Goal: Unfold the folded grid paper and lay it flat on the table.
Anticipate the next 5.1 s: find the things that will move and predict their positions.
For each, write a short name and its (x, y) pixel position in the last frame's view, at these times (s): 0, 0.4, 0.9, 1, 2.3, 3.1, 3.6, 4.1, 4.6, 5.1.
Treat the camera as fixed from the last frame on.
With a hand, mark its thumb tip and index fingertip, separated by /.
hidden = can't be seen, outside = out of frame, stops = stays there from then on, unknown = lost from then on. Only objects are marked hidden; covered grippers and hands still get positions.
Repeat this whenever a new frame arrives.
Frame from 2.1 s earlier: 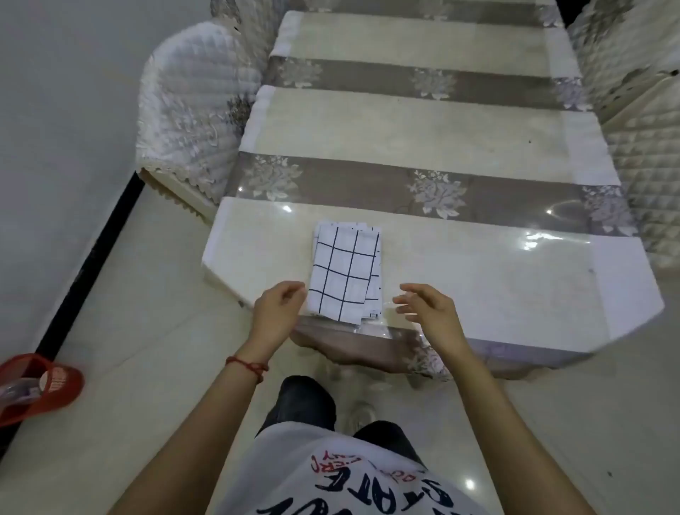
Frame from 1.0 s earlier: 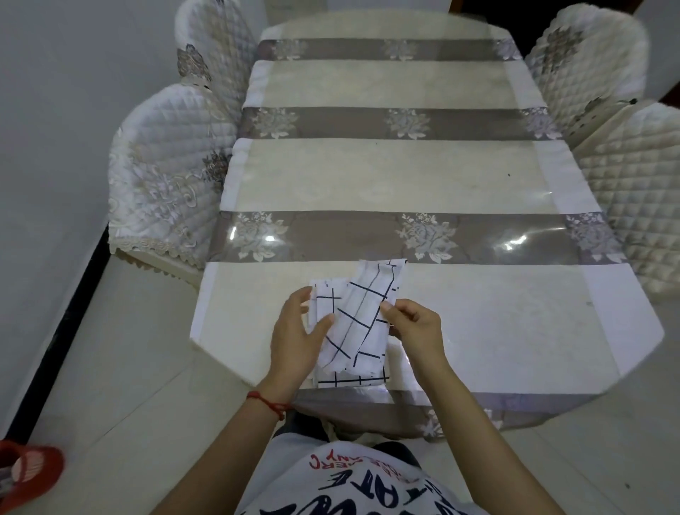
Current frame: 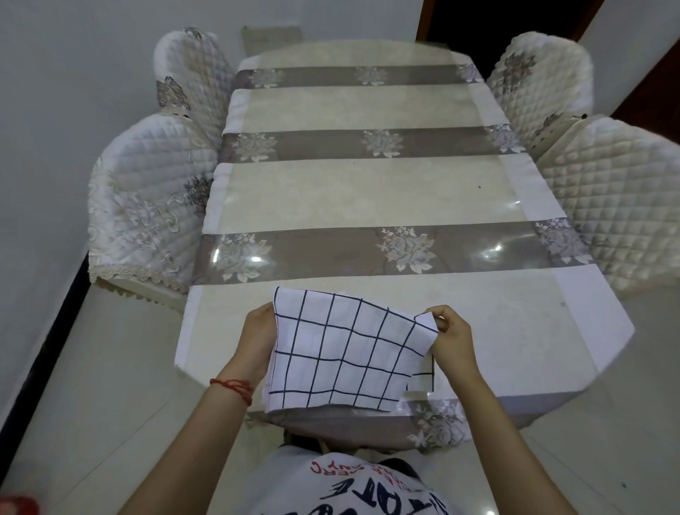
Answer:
white sheet with black grid: (348, 350) (373, 313) (394, 321) (391, 318) (355, 327) (352, 304) (339, 253) (355, 211) (402, 210) (382, 276)
left hand: (285, 308)/(283, 317) (334, 281)/(318, 260) (323, 295)/(330, 287) (306, 291)/(311, 286) (285, 274)/(288, 277) (320, 287)/(325, 289) (279, 237)/(280, 234) (244, 143)/(233, 145) (258, 188)/(271, 170) (267, 260)/(278, 253)
right hand: (419, 327)/(420, 324) (416, 290)/(418, 302) (426, 281)/(422, 281) (444, 281)/(437, 276) (293, 393)/(302, 329) (315, 304)/(313, 295) (390, 241)/(390, 244) (506, 166)/(502, 170) (524, 279)/(530, 254) (486, 349)/(479, 332)

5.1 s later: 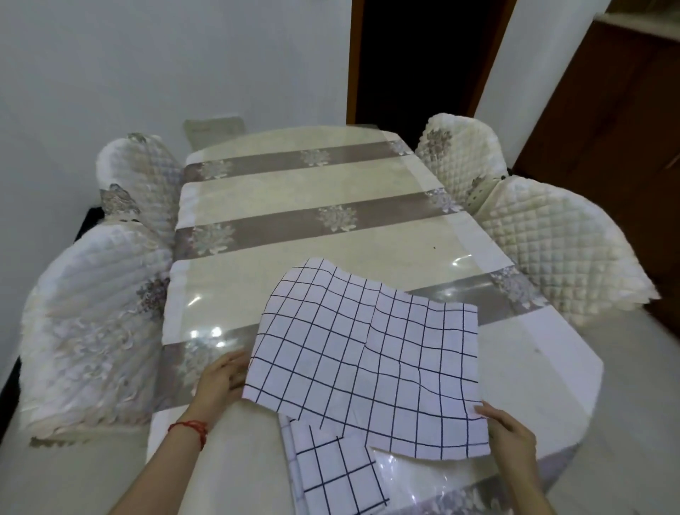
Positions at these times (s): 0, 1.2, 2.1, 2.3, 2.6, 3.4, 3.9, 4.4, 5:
white sheet with black grid: (368, 361) (414, 313) (423, 277) (421, 277) (420, 272) (419, 270) (420, 273) (416, 276) (413, 276)
left hand: (242, 366)/(253, 354) (348, 252)/(347, 249) (361, 246)/(345, 233) (364, 267)/(346, 255) (381, 278)/(365, 259) (410, 277)/(391, 258) (409, 282)/(389, 260) (423, 267)/(412, 248) (417, 270)/(404, 257)
right hand: (486, 419)/(474, 403) (493, 374)/(490, 385) (453, 341)/(466, 349) (451, 338)/(458, 344) (449, 335)/(446, 343) (445, 278)/(453, 267) (442, 280)/(451, 268) (426, 267)/(433, 254) (419, 261)/(419, 248)

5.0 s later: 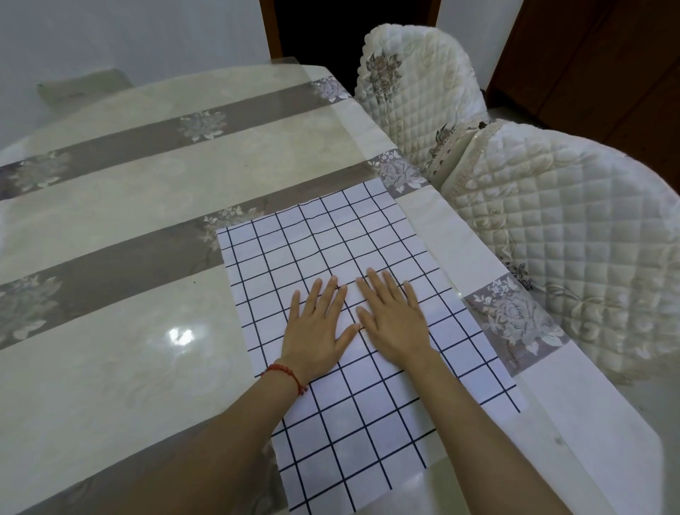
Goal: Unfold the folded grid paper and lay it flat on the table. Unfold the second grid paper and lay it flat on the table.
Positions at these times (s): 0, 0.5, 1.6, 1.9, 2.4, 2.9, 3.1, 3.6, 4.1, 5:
left hand: (358, 318)/(341, 286) (357, 317)/(340, 286) (366, 218)/(357, 196) (371, 306)/(363, 275) (370, 337)/(352, 309) (376, 345)/(356, 299) (377, 348)/(357, 300) (352, 412)/(325, 375) outside/(269, 474) outside
right hand: (360, 304)/(361, 272) (373, 294)/(380, 260) (378, 289)/(389, 257) (378, 291)/(388, 258) (383, 334)/(381, 304) (385, 372)/(390, 335) (424, 372)/(430, 329) (431, 383)/(434, 330) (370, 492)/(368, 436) outside

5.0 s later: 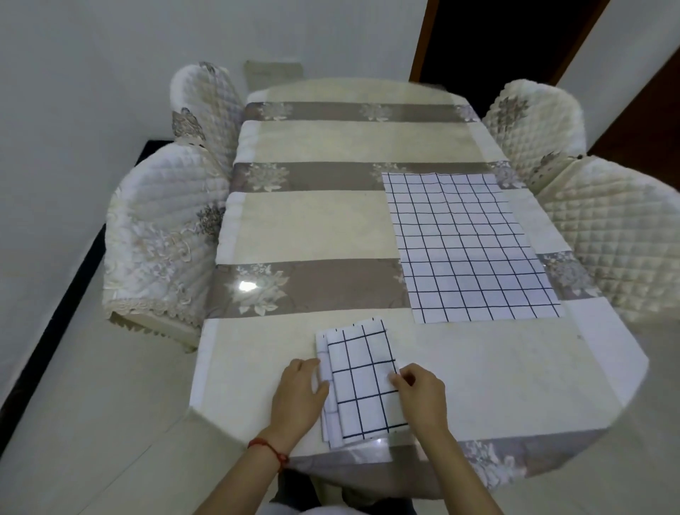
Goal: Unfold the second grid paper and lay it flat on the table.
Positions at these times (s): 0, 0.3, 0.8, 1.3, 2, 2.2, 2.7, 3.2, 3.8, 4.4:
white sheet with black grid: (364, 380) (387, 351) (421, 277) (440, 212) (433, 184) (439, 199) (425, 215) (425, 221) (404, 189) (421, 223)
left hand: (326, 373)/(317, 353) (344, 322)/(330, 290) (389, 263)/(382, 264) (380, 138)/(362, 151) (407, 63)/(383, 64) (465, 77)/(457, 93) (449, 74)/(467, 80) (458, 72)/(451, 94) (314, 85)/(311, 95) (358, 120)/(340, 110)
right hand: (392, 372)/(399, 388) (404, 335)/(416, 356) (450, 225)/(445, 219) (496, 134)/(503, 153) (463, 75)/(495, 99) (442, 83)/(438, 101) (441, 88)/(455, 101) (453, 87)/(452, 93) (523, 91)/(508, 99) (472, 87)/(474, 94)

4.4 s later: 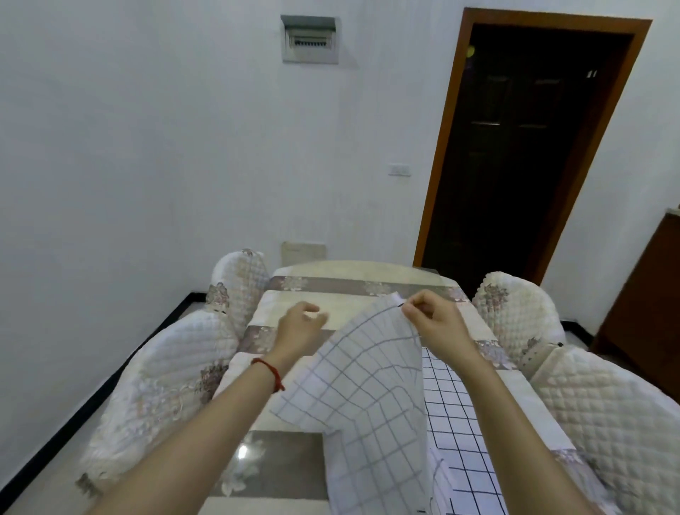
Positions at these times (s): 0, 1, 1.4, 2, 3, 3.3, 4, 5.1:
white sheet with black grid: (370, 409) (329, 353) (322, 314) (332, 290) (313, 395) (311, 404) (295, 406) (295, 409)
left hand: (328, 316)/(318, 306) (306, 253)/(302, 259) (284, 220)/(284, 220) (272, 266)/(279, 257) (218, 440)/(234, 427) (228, 437)/(233, 441) (202, 469)/(199, 457) (254, 428)/(247, 419)
right hand: (403, 304)/(402, 311) (382, 309)/(382, 318) (361, 247)/(357, 254) (372, 292)/(362, 281) (345, 455)/(328, 447) (341, 494)/(322, 464) outside/(331, 479) (316, 433)/(321, 422)

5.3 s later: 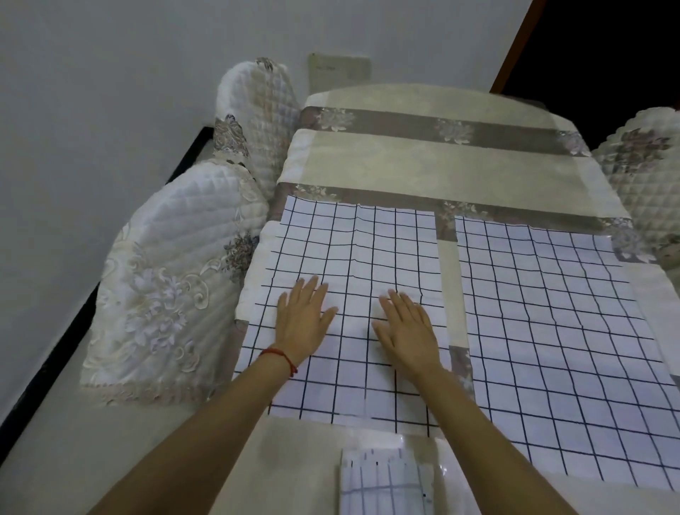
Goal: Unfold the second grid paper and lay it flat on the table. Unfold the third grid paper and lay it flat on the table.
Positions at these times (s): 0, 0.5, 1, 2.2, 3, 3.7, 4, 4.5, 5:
folded sheet with faint grid: (382, 484) (382, 484) (382, 484) (382, 484) (382, 484) (382, 484) (382, 484) outside (407, 449)
left hand: (335, 303)/(324, 279) (349, 289)/(340, 279) (351, 290)/(340, 271) (352, 249)/(354, 230) (355, 298)/(350, 288) (363, 400)/(363, 389) (350, 487)/(339, 461) (359, 507)/outside (356, 443)/(357, 418)
right hand: (375, 319)/(381, 291) (380, 282)/(396, 262) (369, 232)/(374, 215) (368, 268)/(370, 249) (380, 291)/(385, 270) (436, 413)/(427, 390) (440, 502)/(436, 476) outside (480, 483)/(495, 500)

